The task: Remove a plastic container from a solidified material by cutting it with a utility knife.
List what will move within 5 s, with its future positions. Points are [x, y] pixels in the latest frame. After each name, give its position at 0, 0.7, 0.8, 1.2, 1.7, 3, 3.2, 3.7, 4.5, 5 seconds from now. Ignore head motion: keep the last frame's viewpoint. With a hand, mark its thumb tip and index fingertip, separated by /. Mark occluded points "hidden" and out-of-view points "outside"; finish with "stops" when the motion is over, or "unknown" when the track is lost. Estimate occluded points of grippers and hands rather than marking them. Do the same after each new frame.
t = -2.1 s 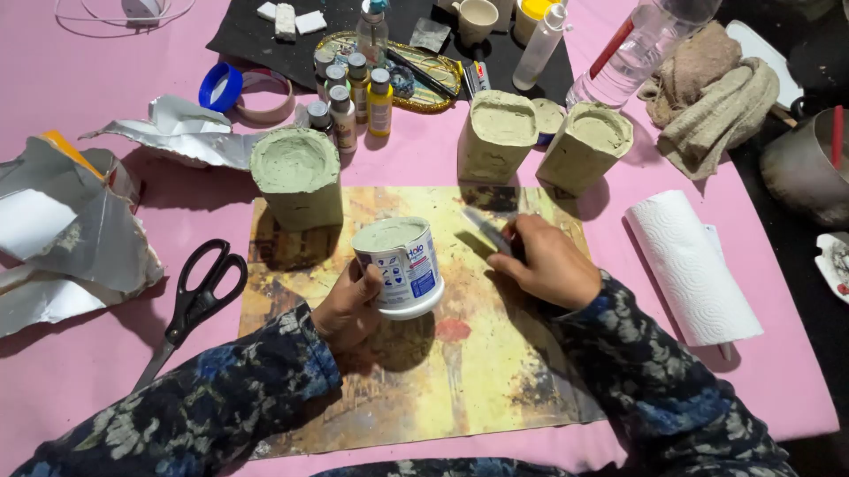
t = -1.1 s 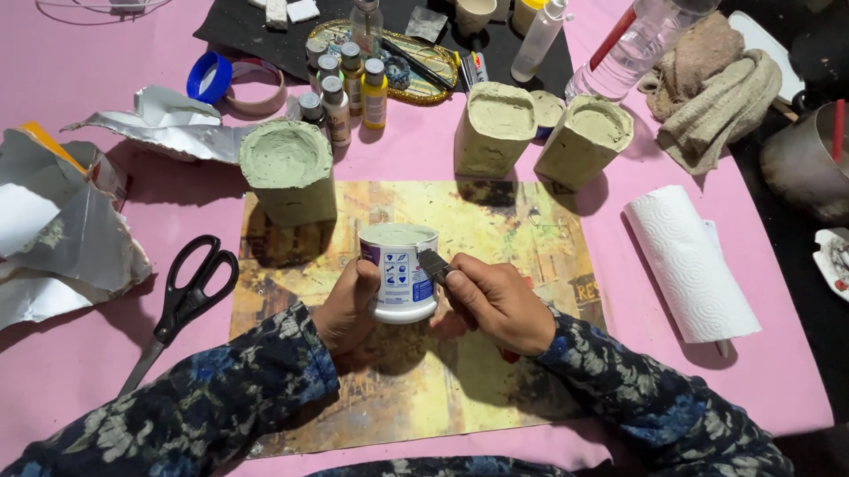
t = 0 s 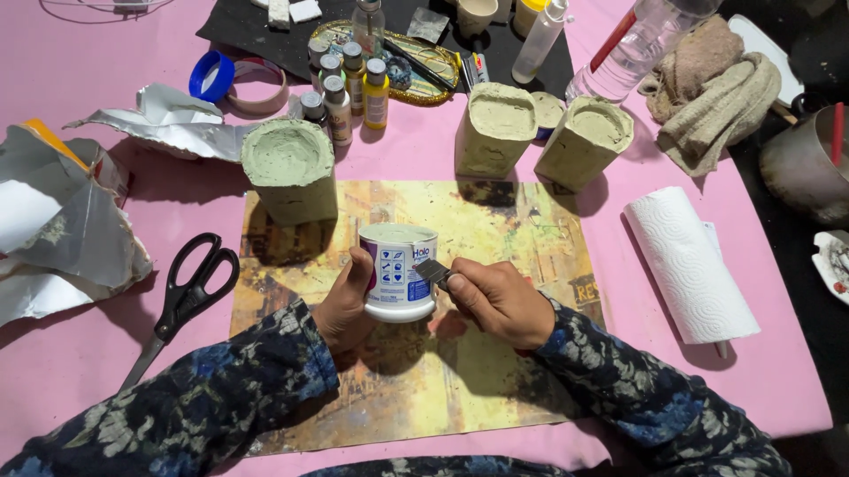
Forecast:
white labeled plastic cup filled with cement: [398, 272] [397, 266] [397, 267] [403, 272] [398, 268] [408, 273] [408, 275] [411, 280] [413, 283] [406, 279]
red utility knife: [471, 303] [471, 325] [471, 323] [472, 312] [472, 325] [479, 309] [480, 304] [478, 315] stops
left hand: [355, 250]/[415, 244] [368, 275]/[415, 248] [367, 277]/[417, 249] [366, 273]/[425, 255] [381, 288]/[396, 241] [395, 298]/[419, 254] [379, 270]/[430, 268] [402, 326]/[434, 277] [416, 332]/[442, 276] [403, 316]/[432, 271]
right hand: [453, 279]/[462, 300] [440, 275]/[430, 302] [440, 276]/[441, 300] [442, 279]/[437, 291] [438, 280]/[438, 302] [457, 273]/[442, 285] [457, 268]/[464, 304] [460, 270]/[459, 301] [457, 270]/[453, 296] [449, 279]/[445, 302]

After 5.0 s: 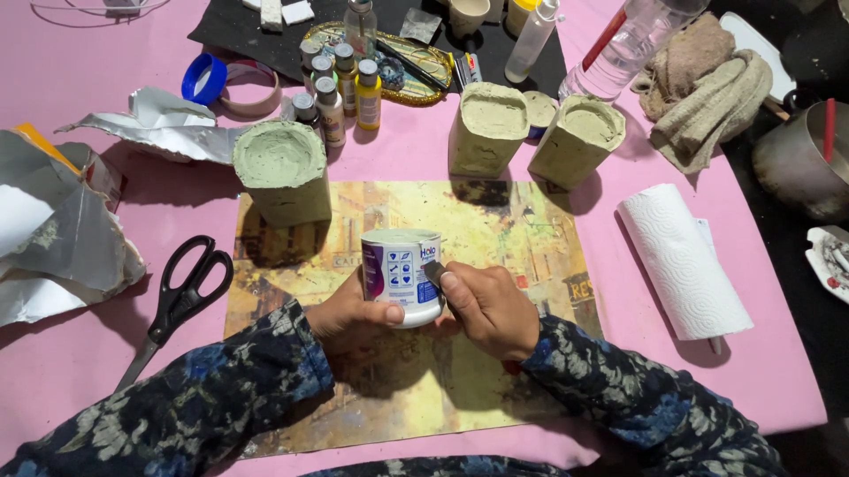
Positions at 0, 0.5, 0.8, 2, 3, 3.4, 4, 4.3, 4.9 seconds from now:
white labeled plastic cup filled with cement: [402, 276] [401, 275] [400, 275] [393, 263] [397, 256] [390, 260] stops
red utility knife: [471, 313] [471, 314] [471, 320] [469, 338] [474, 330] [464, 338] [462, 336] [456, 343] [461, 345]
left hand: [399, 313]/[428, 268] [400, 311]/[432, 261] [404, 314]/[430, 266] [414, 312]/[419, 261] [400, 296]/[400, 238] [418, 312]/[407, 245] [417, 312]/[412, 256] [418, 309]/[414, 258] [416, 308]/[413, 264]

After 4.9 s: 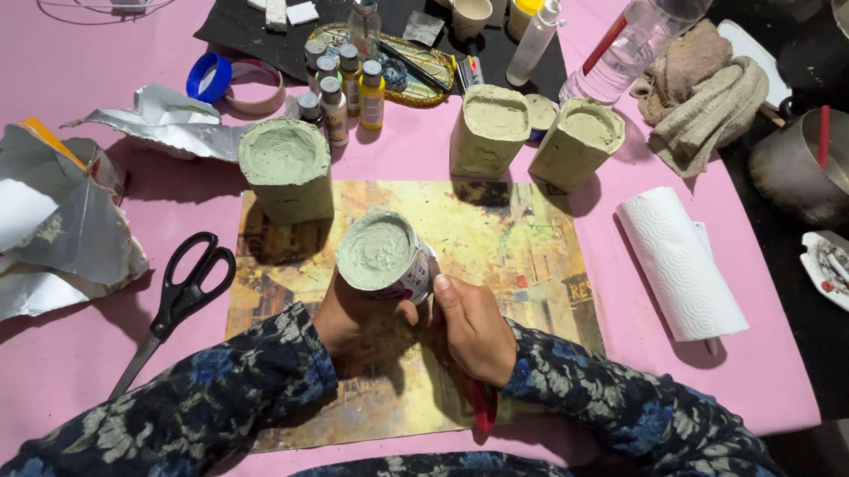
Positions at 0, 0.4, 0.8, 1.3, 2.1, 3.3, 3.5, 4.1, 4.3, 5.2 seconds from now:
white labeled plastic cup filled with cement: [385, 258] [371, 243] [387, 263] [394, 272] [396, 273] [393, 266] [392, 266] [400, 266] [400, 264] [409, 272]
red utility knife: [459, 346] [482, 292] [472, 287] stops
left hand: [414, 309]/[411, 265] [398, 289]/[384, 232] [416, 305]/[399, 235] [421, 314]/[405, 238] [421, 306]/[416, 255] [422, 322]/[419, 259] [423, 308]/[409, 240] [424, 312]/[408, 239] [427, 305]/[415, 243] [423, 337]/[400, 226]
right hand: [442, 278]/[435, 308] [463, 239]/[472, 264] [419, 305]/[428, 244] [432, 300]/[443, 268] [438, 307]/[441, 285] [424, 296]/[440, 270] [423, 301]/[434, 271] [437, 304]/[445, 287] [434, 305]/[443, 288] [411, 338]/[413, 240]

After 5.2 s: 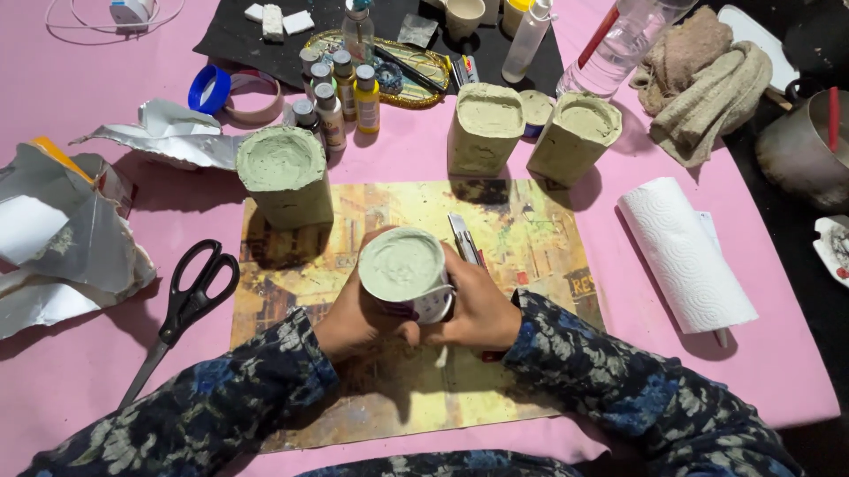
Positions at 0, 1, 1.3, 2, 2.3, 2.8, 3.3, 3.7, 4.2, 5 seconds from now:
white labeled plastic cup filled with cement: [406, 274] [411, 253] [411, 257] [410, 252] [409, 259] [407, 249] [406, 248] [404, 244] stops
red utility knife: [475, 282] [475, 282] [486, 294] [499, 258] [476, 287] [470, 296] [471, 302] [468, 290] stops
left hand: [420, 339]/[398, 228] [395, 264]/[388, 257] [398, 278]/[385, 253] [396, 280]/[381, 260] [403, 284]/[386, 272] [391, 273]/[383, 264] [394, 278]/[387, 270] [394, 272]/[383, 251] [398, 266]/[387, 238] [396, 254]/[381, 244]
right hand: [408, 340]/[409, 242] [425, 312]/[450, 212] [464, 297]/[496, 264] [467, 279]/[480, 247] [459, 297]/[462, 280] [450, 285]/[461, 291] [439, 284]/[431, 274] [440, 270]/[439, 272] [436, 264]/[439, 271] [436, 262]/[443, 271]

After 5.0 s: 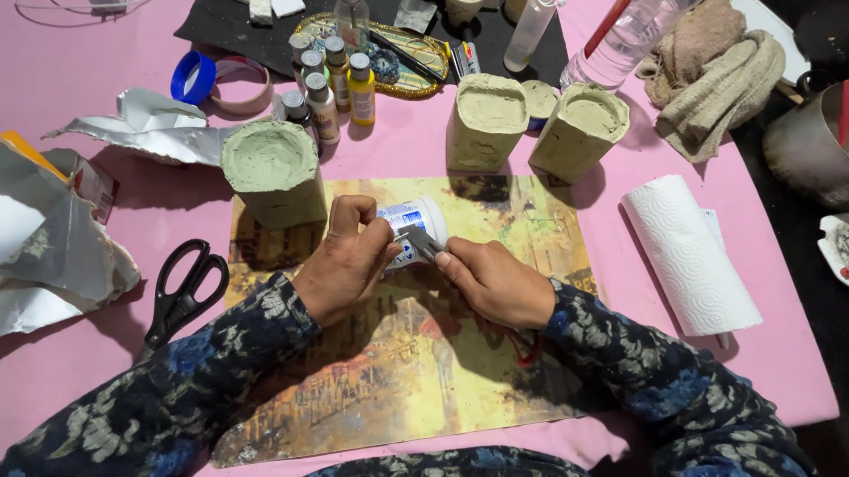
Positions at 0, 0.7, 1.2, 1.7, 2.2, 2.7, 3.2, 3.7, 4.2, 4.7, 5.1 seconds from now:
white labeled plastic cup filled with cement: [405, 235] [406, 235] [405, 236] [415, 238] [418, 251] [418, 251] [413, 252] [416, 253] [411, 253] [409, 241] [405, 241]
red utility knife: [475, 288] [480, 276] [479, 276] [506, 242] [504, 242] [501, 243] [499, 243] [499, 243] [499, 243] [502, 246] [481, 245]
left hand: [398, 250]/[383, 239] [397, 247]/[383, 236] [397, 245]/[382, 236] [414, 277]/[387, 240] [408, 280]/[400, 262] [407, 279]/[412, 274] [396, 281]/[379, 273] [399, 287]/[395, 286] [400, 289]/[384, 274] [391, 251]/[378, 238] [387, 240]/[378, 231]
right hand: [439, 258]/[445, 268] [442, 253]/[455, 270] [444, 259]/[452, 270] [476, 230]/[490, 228] [424, 302]/[405, 216] [424, 291]/[413, 215] [417, 292]/[414, 216] [420, 295]/[416, 219] [426, 317]/[424, 206] [487, 245]/[507, 225] [470, 269]/[461, 219]

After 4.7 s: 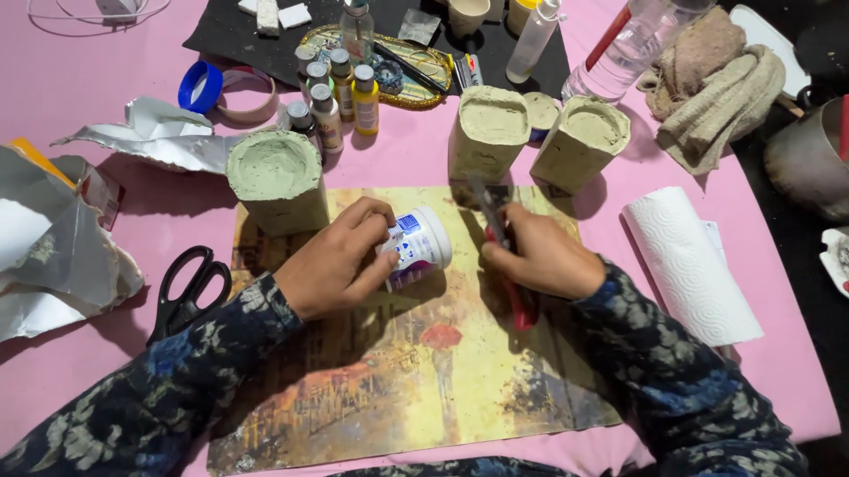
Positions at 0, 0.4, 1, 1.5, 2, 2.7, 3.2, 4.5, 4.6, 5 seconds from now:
red utility knife: [504, 252] [483, 251] [473, 262] [467, 264] [461, 270] [458, 272] [490, 342] [522, 257] stops
left hand: [394, 257]/[381, 243] [390, 245]/[381, 236] [390, 242]/[375, 235] [390, 240]/[374, 235] [388, 235]/[372, 229] [387, 227]/[371, 224] [382, 230]/[370, 219] [397, 274]/[393, 269] [398, 279]/[396, 273] [392, 282]/[381, 275]
right hand: [489, 251]/[509, 231] [472, 275]/[463, 225] [456, 277]/[443, 230] [452, 279]/[441, 235] [445, 280]/[438, 236] [449, 291]/[439, 239] [471, 347]/[458, 327] [432, 291]/[419, 218] stops

